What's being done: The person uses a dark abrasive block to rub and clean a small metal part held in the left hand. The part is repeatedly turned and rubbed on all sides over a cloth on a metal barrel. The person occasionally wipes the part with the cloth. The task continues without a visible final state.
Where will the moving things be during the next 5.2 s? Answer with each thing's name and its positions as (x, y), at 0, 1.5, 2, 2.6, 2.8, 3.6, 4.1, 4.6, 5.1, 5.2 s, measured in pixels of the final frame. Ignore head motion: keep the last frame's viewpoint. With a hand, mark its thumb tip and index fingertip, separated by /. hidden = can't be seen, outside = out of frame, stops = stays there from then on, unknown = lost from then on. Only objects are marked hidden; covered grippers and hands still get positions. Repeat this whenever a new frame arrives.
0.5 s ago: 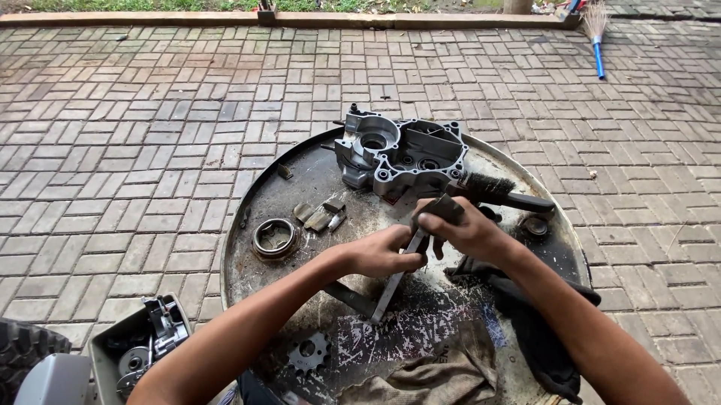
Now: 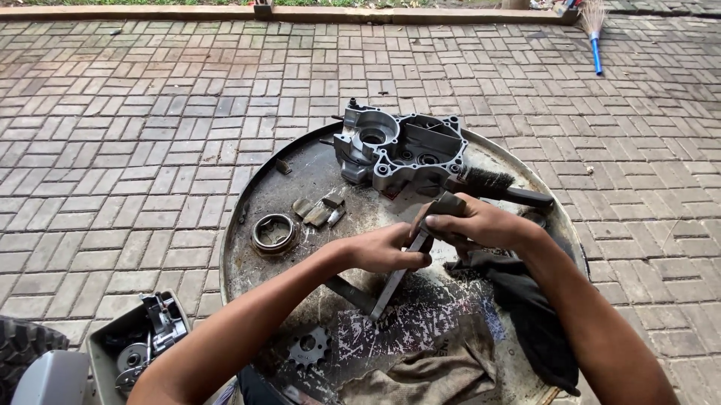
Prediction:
dark abrasive block: (445, 207) (439, 211) (439, 207) (454, 186) (455, 187) (448, 203) (478, 190) (460, 208) (440, 224) (431, 224)
right hand: (423, 216)/(441, 244) (422, 226)/(415, 238) (427, 226)/(415, 234) (439, 205)/(429, 193) (450, 193)/(431, 190) (447, 211)/(428, 199) (461, 199)/(456, 193) (453, 218)/(449, 193) (425, 231)/(420, 201) (422, 230)/(413, 224)

